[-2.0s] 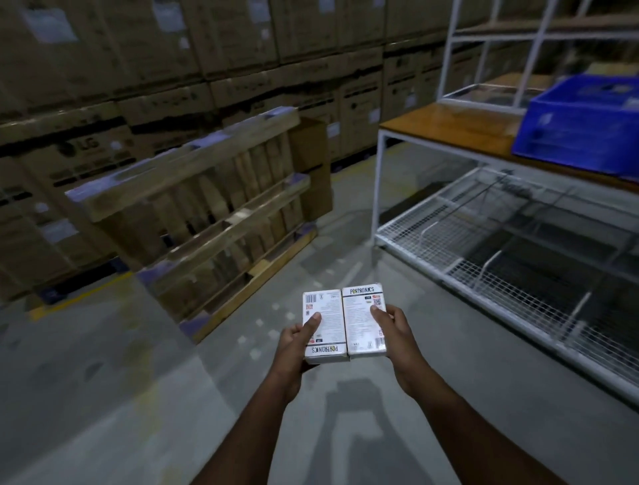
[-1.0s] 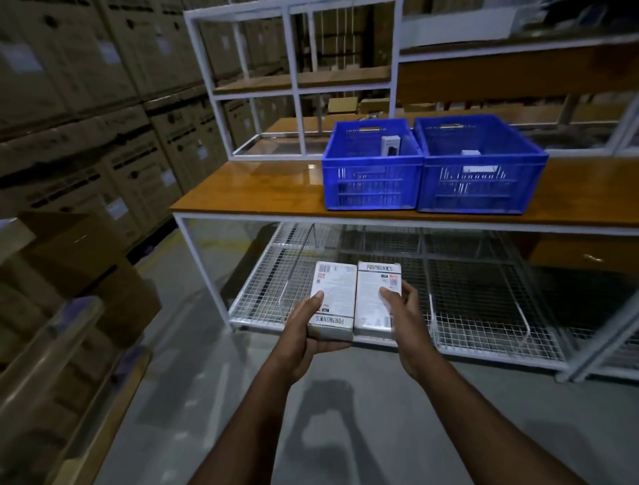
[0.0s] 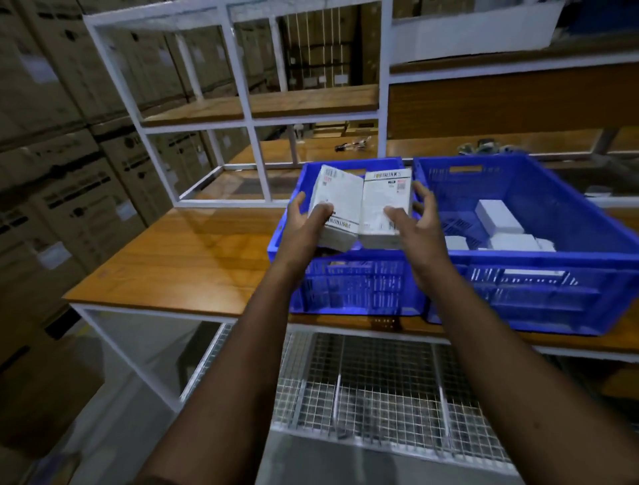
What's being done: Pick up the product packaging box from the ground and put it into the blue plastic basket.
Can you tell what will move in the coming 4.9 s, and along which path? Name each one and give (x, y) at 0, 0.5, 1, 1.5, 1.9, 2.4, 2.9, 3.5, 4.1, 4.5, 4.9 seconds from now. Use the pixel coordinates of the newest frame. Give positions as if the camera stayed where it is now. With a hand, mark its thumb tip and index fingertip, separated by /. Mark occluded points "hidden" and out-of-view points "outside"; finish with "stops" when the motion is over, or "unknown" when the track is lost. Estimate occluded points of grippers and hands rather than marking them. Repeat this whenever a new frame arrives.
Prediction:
white Portronics product box: (336, 205) (362, 225) (368, 247) hidden hidden hidden hidden hidden hidden hidden hidden
white Portronics product box: (385, 206) (389, 218) (375, 245) (396, 240) hidden hidden hidden hidden hidden hidden hidden
left hand: (331, 207)/(312, 195) (379, 234)/(349, 216) (369, 238)/(357, 249) (312, 223)/(307, 242) (238, 328)/(239, 347) outside unknown
right hand: (390, 206)/(414, 182) (377, 234)/(396, 210) (378, 235)/(381, 243) (339, 226)/(346, 236) (250, 324)/(257, 329) outside unknown

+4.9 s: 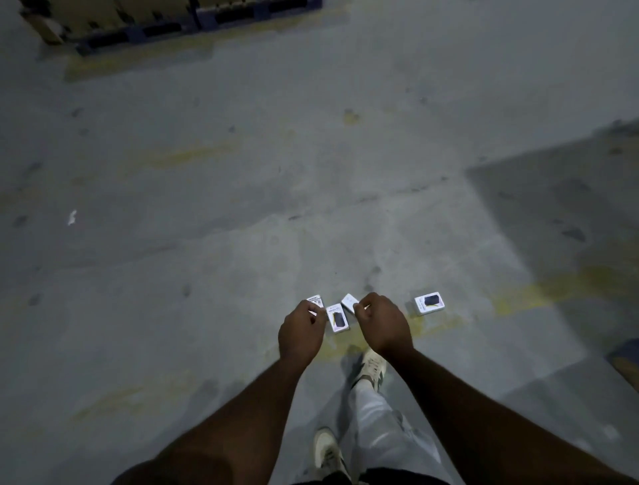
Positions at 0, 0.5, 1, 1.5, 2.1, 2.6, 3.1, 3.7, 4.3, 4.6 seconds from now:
white Halley 20K power bank box: (337, 318) (337, 318) (337, 318) (333, 315) (308, 311) (306, 307) (322, 277) (380, 193) (430, 178) (501, 224)
white Portronics product box: (315, 304) (315, 304) (315, 304) (315, 304) (315, 304) (321, 305) (349, 273) (418, 192) (478, 203) (550, 275)
left hand: (319, 310)/(319, 317) (328, 275)/(328, 278) (329, 310)/(330, 314) (333, 315)/(334, 316) (310, 302)/(312, 303) (307, 299)/(311, 301) (325, 268)/(328, 273) (387, 169)/(376, 188) (422, 152)/(439, 172) (505, 182)/(512, 210)
right hand: (358, 302)/(360, 307) (352, 273)/(355, 277) (335, 304)/(337, 306) (332, 316)/(337, 317) (329, 306)/(329, 309) (313, 308)/(326, 305) (349, 272)/(359, 267) (429, 184)/(433, 183) (501, 196)/(503, 205) (569, 271)/(583, 287)

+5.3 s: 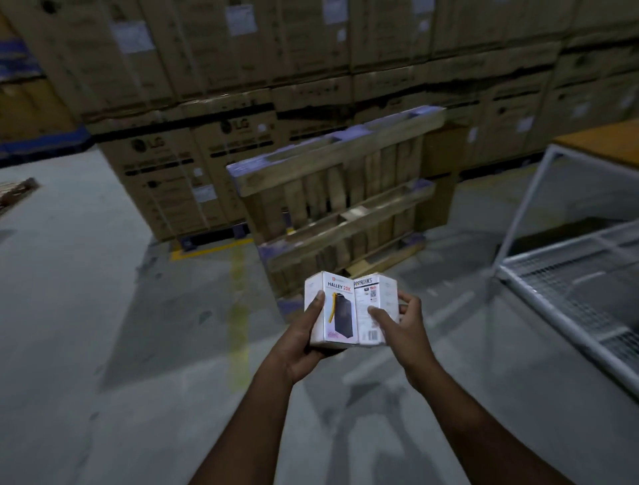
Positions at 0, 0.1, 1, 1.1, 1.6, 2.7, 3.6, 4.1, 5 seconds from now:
white Halley 20K power bank box: (332, 309) (382, 295) (624, 224) outside outside outside outside outside hidden
white Portronics product box: (376, 309) (430, 298) outside outside outside outside outside outside hidden
left hand: (332, 294)/(347, 297) (378, 282)/(390, 288) outside outside outside outside outside outside outside/(636, 222)
right hand: (376, 304)/(396, 293) (426, 288)/(436, 286) outside outside outside outside outside outside outside

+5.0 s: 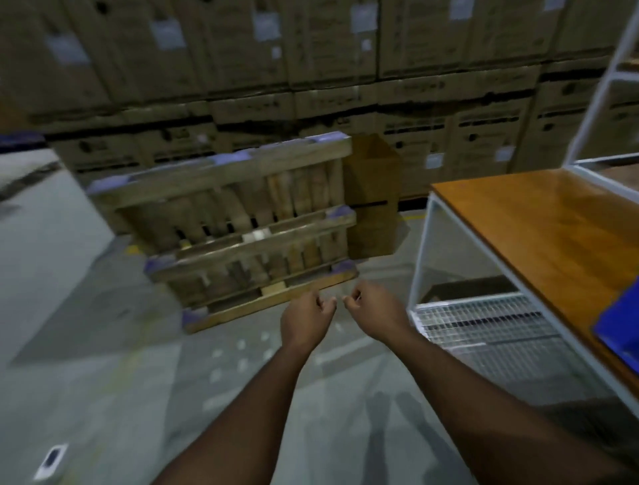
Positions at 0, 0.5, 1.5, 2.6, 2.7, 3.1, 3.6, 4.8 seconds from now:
Halley box with brown 65W side: (51, 461) (51, 461) (51, 461) (51, 461) (51, 461) (51, 461) (49, 462) outside
left hand: (326, 300)/(317, 315) (119, 399)/(104, 425) outside outside outside outside (10, 483)/(10, 484) outside
right hand: (339, 297)/(347, 310) (133, 384)/(155, 393) outside outside outside outside (25, 467)/(60, 446) outside

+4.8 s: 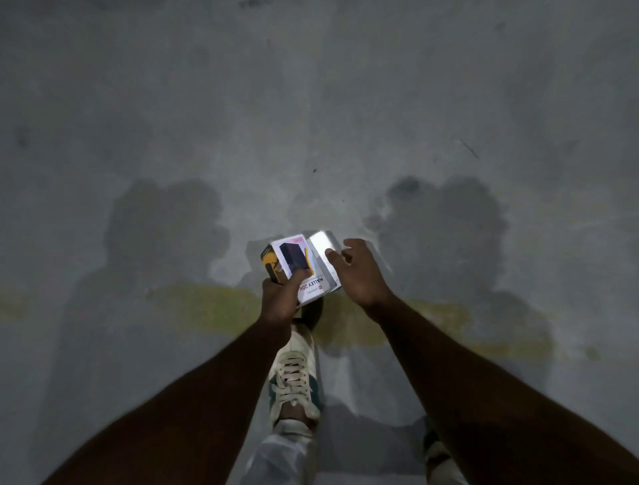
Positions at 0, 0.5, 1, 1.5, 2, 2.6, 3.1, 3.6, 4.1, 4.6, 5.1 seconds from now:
white product box with printed side text: (326, 254) (335, 252) (368, 266) hidden hidden hidden hidden hidden hidden hidden hidden
Halley box with brown 65W side: (295, 267) (297, 265) (300, 245) hidden hidden hidden hidden hidden hidden hidden hidden
left hand: (308, 276)/(302, 273) (316, 271)/(295, 271) (337, 277)/(288, 258) unknown
right hand: (326, 252)/(342, 246) (310, 270)/(337, 257) (332, 283)/(406, 253) unknown

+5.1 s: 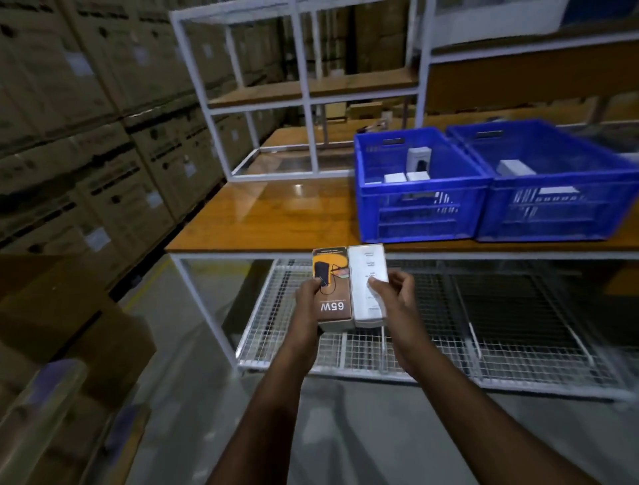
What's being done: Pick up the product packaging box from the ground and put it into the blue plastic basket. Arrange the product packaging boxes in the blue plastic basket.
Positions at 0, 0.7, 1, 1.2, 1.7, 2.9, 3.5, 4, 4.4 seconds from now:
white product box with printed side text: (368, 284) (441, 169) (451, 141) (449, 158) (439, 187) (444, 193) stops
Halley box with brown 65W side: (332, 287) (414, 159) (429, 135) (429, 147) (414, 154) (410, 137) (405, 143) (399, 146) (399, 145)
left hand: (319, 282)/(339, 286) (421, 151)/(417, 156) (448, 132)/(426, 146) (443, 140)/(411, 150) (418, 141)/(408, 156) (407, 117)/(405, 131) (389, 129)/(398, 137) (394, 134)/(391, 149) (385, 141)/(396, 142)
right hand: (371, 281)/(382, 274) (441, 155)/(455, 151) (460, 125)/(466, 126) (456, 140)/(464, 141) (449, 170)/(454, 172) (418, 121)/(412, 131) (415, 139)/(407, 144) (409, 133)/(404, 139) (405, 138)/(404, 138)

